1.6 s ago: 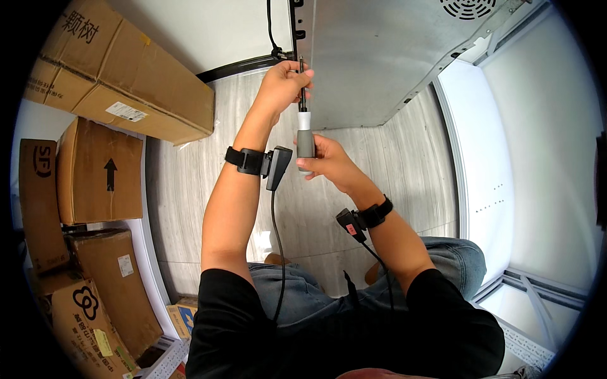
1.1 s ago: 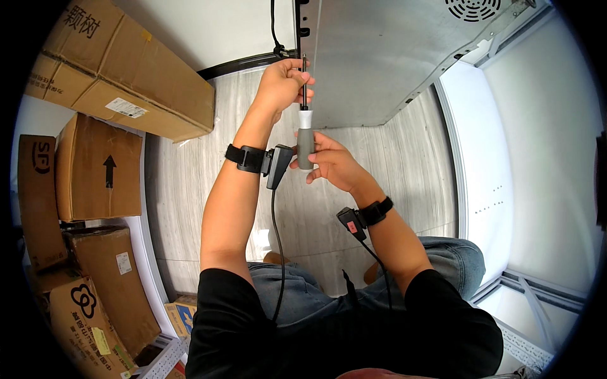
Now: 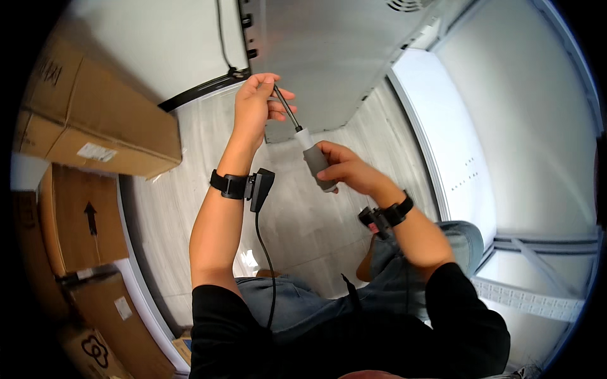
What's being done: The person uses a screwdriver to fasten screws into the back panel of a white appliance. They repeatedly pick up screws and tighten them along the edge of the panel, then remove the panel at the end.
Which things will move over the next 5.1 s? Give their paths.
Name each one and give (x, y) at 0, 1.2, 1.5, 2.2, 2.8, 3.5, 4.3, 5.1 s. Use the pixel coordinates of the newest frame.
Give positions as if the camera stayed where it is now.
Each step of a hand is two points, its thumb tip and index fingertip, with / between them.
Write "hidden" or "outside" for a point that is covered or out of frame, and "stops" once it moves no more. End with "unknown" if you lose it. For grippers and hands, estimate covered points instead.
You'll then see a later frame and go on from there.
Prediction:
gray-handled screwdriver: (305, 141) (457, 180) (455, 182) (449, 163) (375, 153) (305, 163) (305, 164) (300, 166)
small metal screw: (274, 85) (435, 142) (438, 149) hidden hidden hidden hidden hidden
left hand: (269, 77)/(279, 80) (432, 143)/(431, 141) (435, 149)/(435, 147) (430, 138)/(430, 135) (314, 112)/(330, 109) (290, 107)/(304, 109) (292, 105)/(306, 109) (310, 115)/(302, 113)
right hand: (321, 174)/(309, 159) (462, 188)/(452, 185) (459, 190)/(450, 187) (455, 171)/(447, 170) (400, 164)/(390, 172) (316, 178)/(306, 180) (321, 178)/(300, 180) (288, 184)/(292, 183)

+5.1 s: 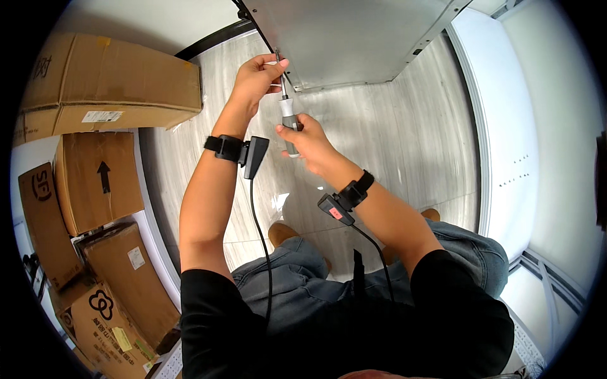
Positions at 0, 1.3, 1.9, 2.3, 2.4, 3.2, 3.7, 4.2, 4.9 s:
gray-handled screwdriver: (287, 109) (303, 111) (310, 112) (315, 110) (316, 110) (322, 116) (412, 104) (440, 174) (428, 204)
small metal screw: (277, 51) (295, 54) (301, 54) (305, 54) (306, 53) (314, 58) (362, 20) (424, 88) (428, 128)
left hand: (287, 62)/(282, 61) (299, 62)/(300, 61) (305, 64)/(307, 61) (313, 65)/(308, 63) (312, 63)/(310, 62) (310, 62)/(318, 60) (358, 23)/(373, 23) (421, 82)/(426, 91) (424, 129)/(428, 127)
right hand: (277, 127)/(284, 126) (304, 141)/(298, 126) (313, 142)/(308, 129) (307, 143)/(317, 124) (309, 142)/(316, 123) (321, 146)/(321, 129) (425, 151)/(410, 128) (442, 200)/(429, 189) (424, 219)/(412, 205)

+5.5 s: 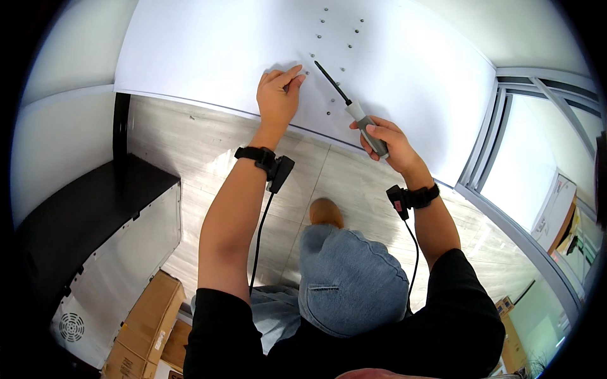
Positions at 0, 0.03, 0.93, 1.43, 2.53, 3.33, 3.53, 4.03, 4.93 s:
gray-handled screwdriver: (358, 113) (356, 112) (214, 351) (214, 295) stops
left hand: (300, 78)/(300, 68) (299, 78)/(298, 69) (187, 340)/(185, 331) (177, 281)/(178, 271) stops
right hand: (368, 124)/(353, 129) (367, 123)/(352, 129) (229, 370)/(238, 362) (222, 311)/(230, 304) (219, 303)/(224, 298) (230, 307)/(226, 295) (230, 309)/(230, 294) (232, 314)/(225, 301) (231, 312)/(227, 295)

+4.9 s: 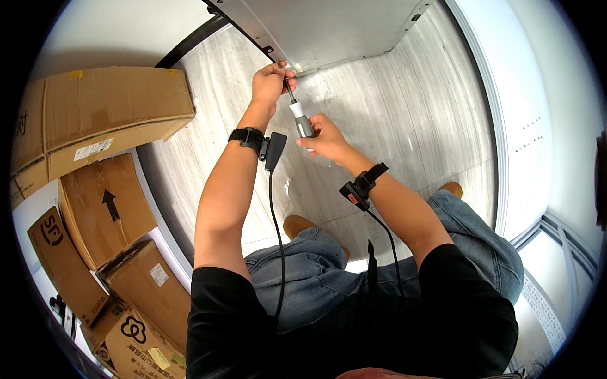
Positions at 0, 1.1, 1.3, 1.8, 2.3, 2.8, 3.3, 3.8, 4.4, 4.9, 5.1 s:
gray-handled screwdriver: (297, 111) (298, 110) (301, 111) (342, 104) (555, 122) (546, 126) (536, 134) (542, 115) (454, 127) (410, 136) (413, 132)
small metal screw: (279, 63) (278, 61) (280, 63) (302, 71) (506, 55) (514, 113) (514, 117) hidden hidden hidden hidden
left hand: (281, 70)/(287, 66) (277, 62)/(285, 66) (279, 63)/(286, 65) (299, 68)/(302, 68) (499, 53)/(498, 56) (510, 113)/(507, 110) (508, 118)/(510, 115) (503, 82)/(505, 79) (410, 80)/(421, 80) (394, 86)/(397, 82) (401, 83)/(401, 79)
right hand: (299, 142)/(307, 126) (298, 139)/(306, 127) (296, 139)/(310, 125) (352, 116)/(356, 119) (564, 135)/(559, 149) (553, 136)/(546, 146) (539, 143)/(534, 152) (547, 126)/(544, 138) (472, 143)/(467, 158) (425, 149)/(413, 156) (428, 147)/(414, 153)

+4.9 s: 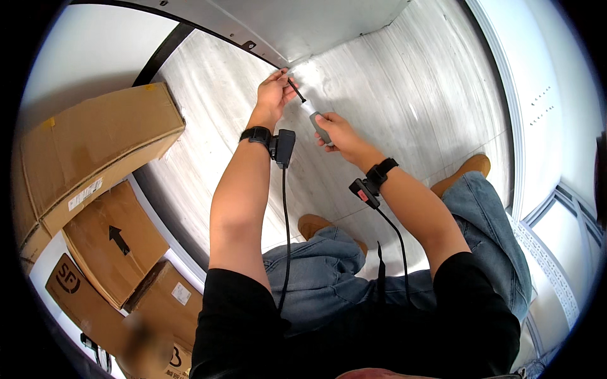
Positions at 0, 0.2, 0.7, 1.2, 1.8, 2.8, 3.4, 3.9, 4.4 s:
small metal screw: hidden hidden (284, 65) (287, 65) (288, 65) (290, 65) (292, 63) (294, 62) (297, 61)
left hand: (284, 76)/(288, 70) (288, 71)/(289, 67) (287, 68)/(290, 65) (293, 67)/(291, 68) (298, 67)/(292, 68) (293, 68)/(294, 66) (297, 68)/(294, 67) (297, 66)/(296, 67) (291, 65)/(297, 64)
right hand: (318, 116)/(317, 123) (319, 113)/(315, 121) (320, 112)/(312, 120) (310, 119)/(317, 117) (313, 136)/(321, 120) (314, 131)/(319, 121) (314, 133)/(318, 118) (317, 129)/(316, 119) (324, 122)/(318, 118)

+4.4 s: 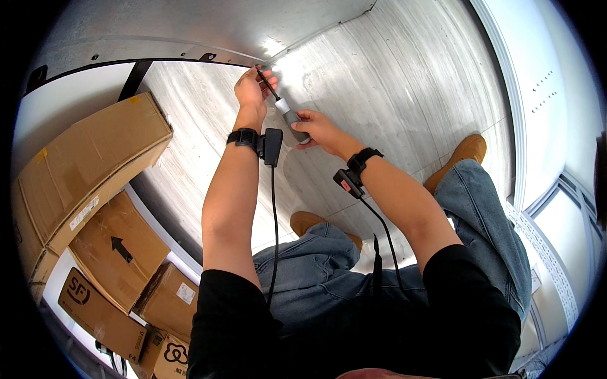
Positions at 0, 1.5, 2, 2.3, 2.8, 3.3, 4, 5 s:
gray-handled screwdriver: (284, 107) (529, 98) (520, 115) (532, 125) (531, 124) (521, 99) (463, 112) (380, 108)
small metal screw: (256, 66) (530, 63) (525, 74) (520, 86) (517, 87) (547, 147) stops
left hand: (254, 69)/(261, 66) (506, 44)/(506, 48) (508, 59)/(507, 60) (512, 81)/(510, 78) (509, 85)/(510, 81) (490, 63)/(487, 60) (417, 89)/(426, 86) (361, 64)/(363, 62)
right hand: (292, 124)/(290, 118) (546, 116)/(535, 111) (534, 132)/(525, 125) (536, 140)/(529, 133) (534, 140)/(527, 132) (528, 115)/(518, 109) (489, 140)/(483, 128) (399, 124)/(385, 121)

